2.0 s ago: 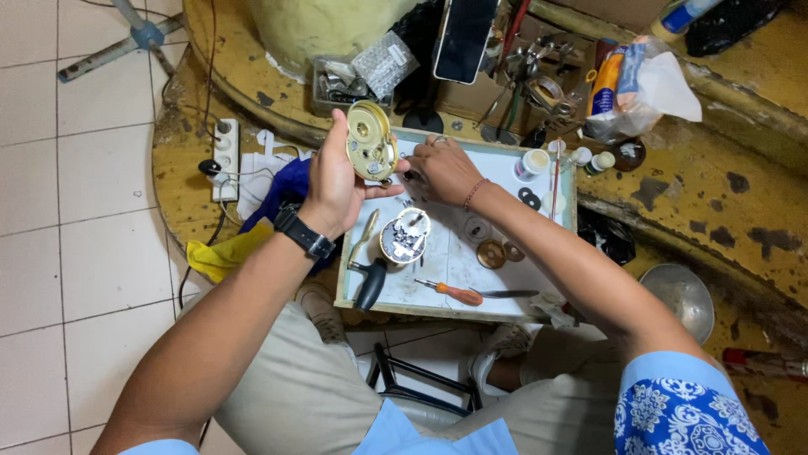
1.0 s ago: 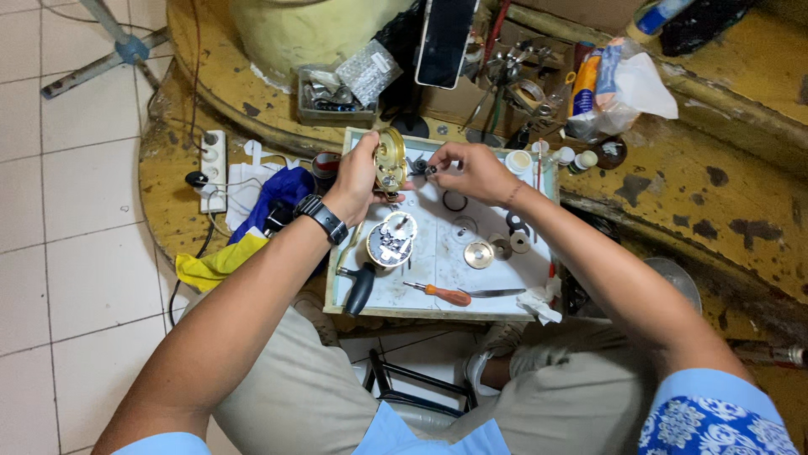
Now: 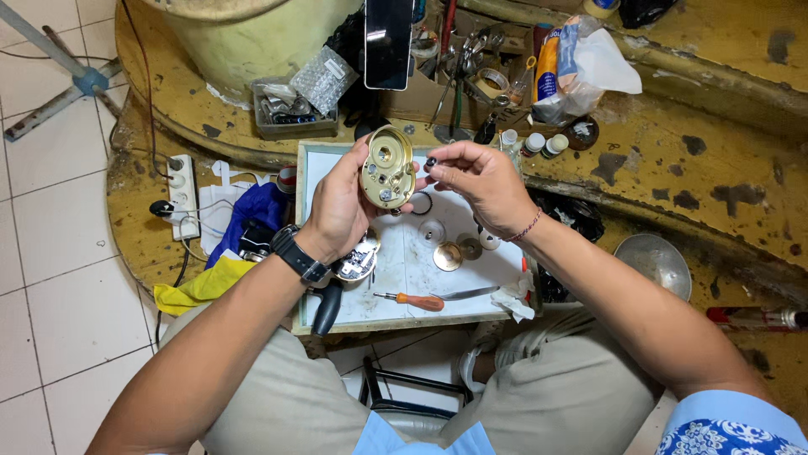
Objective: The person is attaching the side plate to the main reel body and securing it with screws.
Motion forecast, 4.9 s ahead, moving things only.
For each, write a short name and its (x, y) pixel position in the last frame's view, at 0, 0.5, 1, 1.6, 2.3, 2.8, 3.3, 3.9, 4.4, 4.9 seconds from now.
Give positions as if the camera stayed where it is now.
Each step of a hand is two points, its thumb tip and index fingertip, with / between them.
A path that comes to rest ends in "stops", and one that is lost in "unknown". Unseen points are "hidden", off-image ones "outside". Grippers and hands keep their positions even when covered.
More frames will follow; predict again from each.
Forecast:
gold reel side plate: (388, 168) (412, 192) (416, 193) (414, 200) (413, 204) (414, 199) (413, 202) (409, 206) (396, 207) (398, 203)
small metal bearing sleeve: (429, 163) (419, 172) (423, 177) (425, 185) (421, 189) (419, 191) (417, 194) (416, 188) stops
left hand: (370, 147)/(395, 136) (397, 167)/(408, 173) (395, 161)/(405, 180) (398, 165)/(405, 185) (397, 166)/(407, 189) (415, 198)/(417, 186) (410, 200)/(415, 193) (413, 196)/(418, 189) (401, 183)/(398, 182) (402, 171)/(403, 182)
right hand: (429, 170)/(429, 153) (416, 179)/(417, 161) (416, 182)/(417, 166) (428, 187)/(418, 175) (428, 190)/(425, 187) (434, 195)/(428, 173) (426, 194)/(423, 183) (427, 186)/(427, 160) (405, 188)/(414, 185) (410, 184)/(414, 181)

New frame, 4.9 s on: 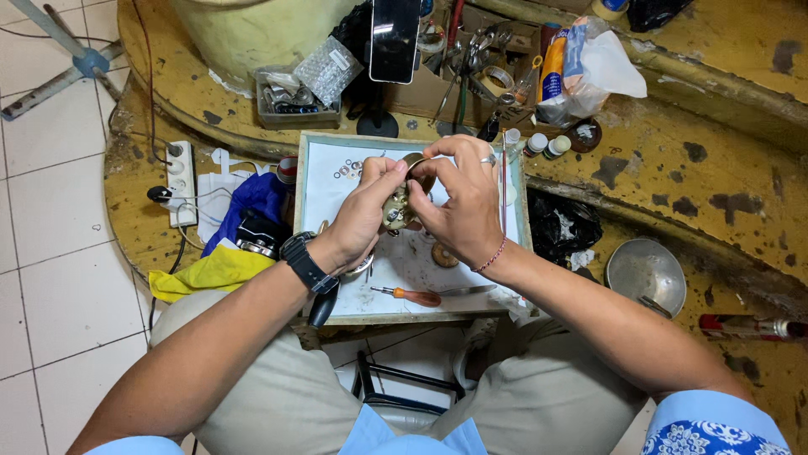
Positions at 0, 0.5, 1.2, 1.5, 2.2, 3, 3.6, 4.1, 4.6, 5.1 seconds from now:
gold reel side plate: (401, 197) (405, 188) (410, 198) (411, 200) (325, 138) (327, 151) (437, 168) (438, 165) stops
crumpled white tissue: (514, 305) (514, 305) (514, 305) (514, 305) (514, 305) (514, 305) (514, 305) (518, 280) (406, 168) (334, 123)
left hand: (408, 165)/(407, 175) (383, 156)/(402, 167) (397, 160)/(404, 178) (399, 161)/(405, 179) (292, 97)/(333, 110) (335, 139)/(337, 131) (440, 161)/(440, 151) (482, 162)/(479, 160) (401, 157)/(406, 151) (325, 129)/(328, 125)
right hand: (413, 179)/(418, 176) (420, 175)/(426, 174) (414, 182)/(421, 180) (413, 184)/(421, 179) (407, 187)/(408, 184) (424, 160)/(428, 149) (512, 262)/(513, 263) (528, 279)/(534, 279) (440, 190)/(439, 188) (379, 188)/(377, 178)

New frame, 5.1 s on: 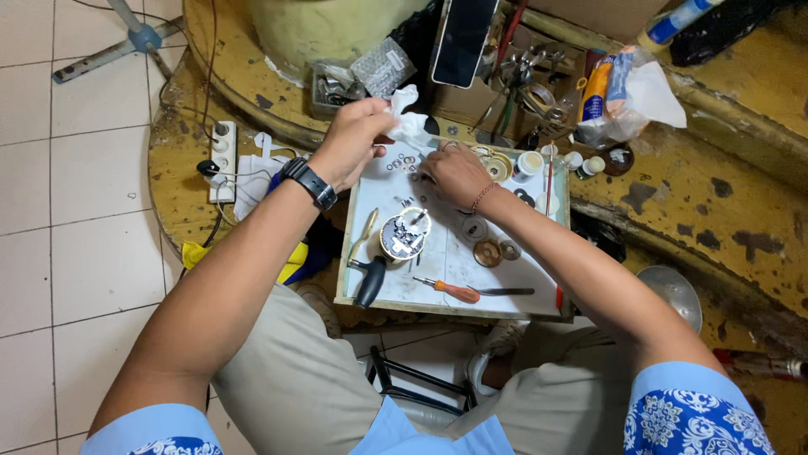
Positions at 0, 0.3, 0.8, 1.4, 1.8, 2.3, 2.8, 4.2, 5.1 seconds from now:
small metal bearing sleeve: hidden hidden (485, 193) (488, 211) (528, 176) (520, 191) hidden hidden hidden
crumpled white tissue: (404, 116) (407, 124) (477, 156) (493, 151) (493, 171) (508, 183) (499, 219) (490, 184) (378, 111)
left hand: (395, 121)/(396, 118) (401, 122)/(397, 114) (474, 137)/(460, 173) (478, 151)/(478, 184) (453, 134)/(465, 140) (507, 196)/(501, 172) (496, 192)/(486, 191) (488, 162)/(488, 143) (378, 98)/(371, 94)
right hand: (426, 186)/(425, 176) (426, 180)/(435, 167) (489, 198)/(490, 185) (490, 215)/(494, 202) (531, 180)/(532, 170) (520, 197)/(522, 185) (515, 210)/(521, 202) (499, 169)/(510, 146) (428, 162)/(395, 164)

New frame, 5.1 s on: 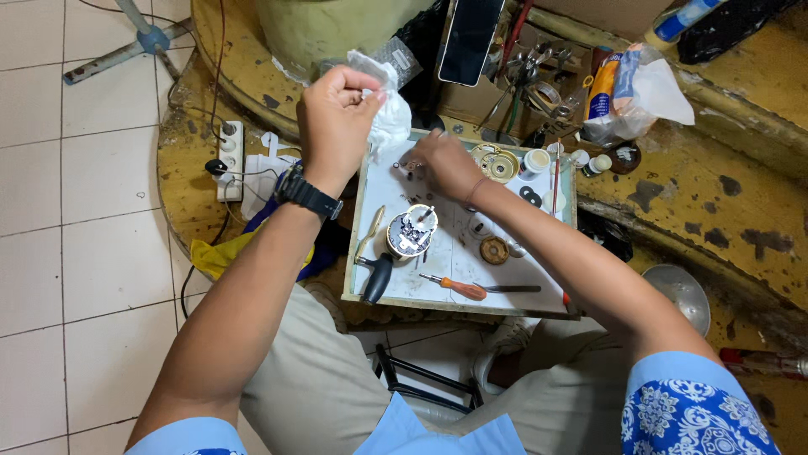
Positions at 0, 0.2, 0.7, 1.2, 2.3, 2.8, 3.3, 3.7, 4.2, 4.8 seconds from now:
crumpled white tissue: (385, 107) (427, 131) (551, 283) stops
yellow-handled pick tool: hidden hidden hidden hidden hidden hidden hidden (525, 6) (540, 109) (505, 234)
left hand: (384, 94)/(378, 91) (430, 125)/(424, 127) (492, 183)/(494, 178) (503, 184)/(509, 178) (507, 163)/(501, 155) (498, 159)/(494, 150) (497, 154)/(493, 146) (488, 155)/(480, 145) (484, 160)/(488, 125) (507, 225)/(501, 228)
right hand: (433, 159)/(401, 161) (435, 148)/(443, 85) (546, 272)/(548, 267) (566, 217)/(566, 214) (502, 51)/(495, 46) (485, 38)/(499, 47) (499, 46)/(499, 56) (531, 6)/(526, 6) (574, 89)/(552, 84) (507, 244)/(497, 230)

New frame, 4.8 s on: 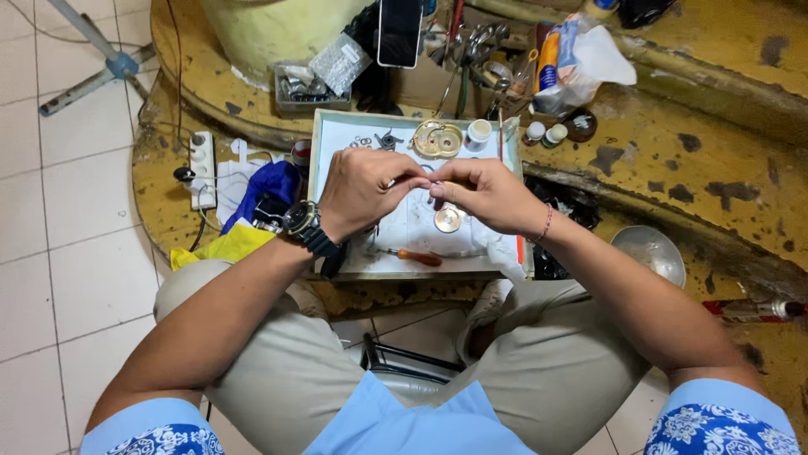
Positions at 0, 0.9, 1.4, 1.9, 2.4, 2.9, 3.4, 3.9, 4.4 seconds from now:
gold reel side plate: (437, 139) (447, 140) (444, 116) (400, 126) (395, 132) (439, 129) (443, 136) (431, 138) (431, 138)
yellow-handled pick tool: (427, 185) (521, 117) (536, 126) (480, 152) (482, 136) (507, 103) (530, 173) (508, 243) (515, 244)
left hand: (426, 175)/(420, 178) (442, 165)/(449, 121) (452, 146)/(439, 112) (384, 89)/(420, 87) (390, 99)/(417, 101) (446, 148)/(447, 108) (444, 167)/(452, 121) (410, 125)/(400, 86) (329, 143)/(322, 124)
right hand: (431, 194)/(422, 183) (523, 122)/(522, 134) (536, 131)/(534, 123) (470, 161)/(465, 142) (468, 133)/(462, 127) (499, 109)/(500, 89) (522, 177)/(524, 160) (500, 239)/(510, 237) (606, 125)/(603, 128)

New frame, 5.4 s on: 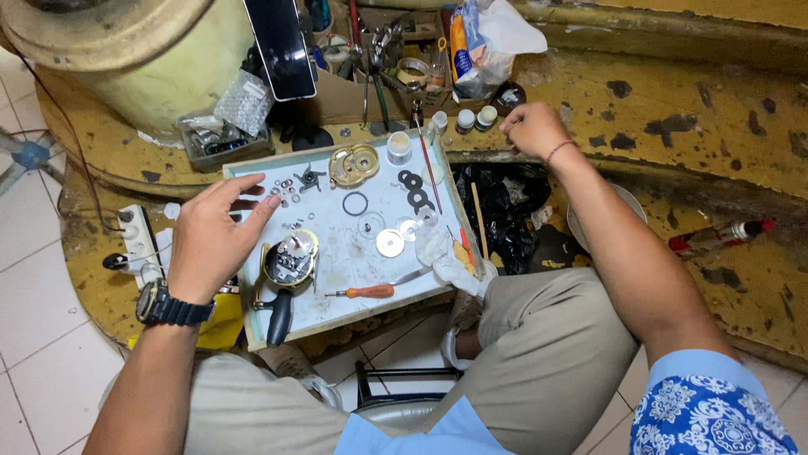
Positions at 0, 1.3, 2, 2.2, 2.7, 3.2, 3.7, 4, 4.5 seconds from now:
small jar with white lid: (465, 120) hidden (398, 150) (378, 178) stops
open white grease jar: (399, 148) (399, 148) (399, 148) (399, 148) (399, 148) (397, 146) (394, 145) (400, 122) (477, 113)
left hand: (271, 197)/(263, 174) (295, 190)/(295, 170) (302, 201)/(303, 182) (293, 198)/(291, 181) (284, 196)/(283, 178) (282, 196)/(281, 176) (285, 194)/(277, 175) (282, 194)/(277, 174) (248, 188)/(241, 165)
right hand: (506, 131)/(502, 133) (470, 123)/(458, 108) (394, 174)/(390, 143) (379, 200)/(373, 175) (366, 207)/(369, 161) (384, 202)/(360, 159) (395, 164)/(387, 145) (395, 147)/(389, 117) (471, 123)/(485, 113)

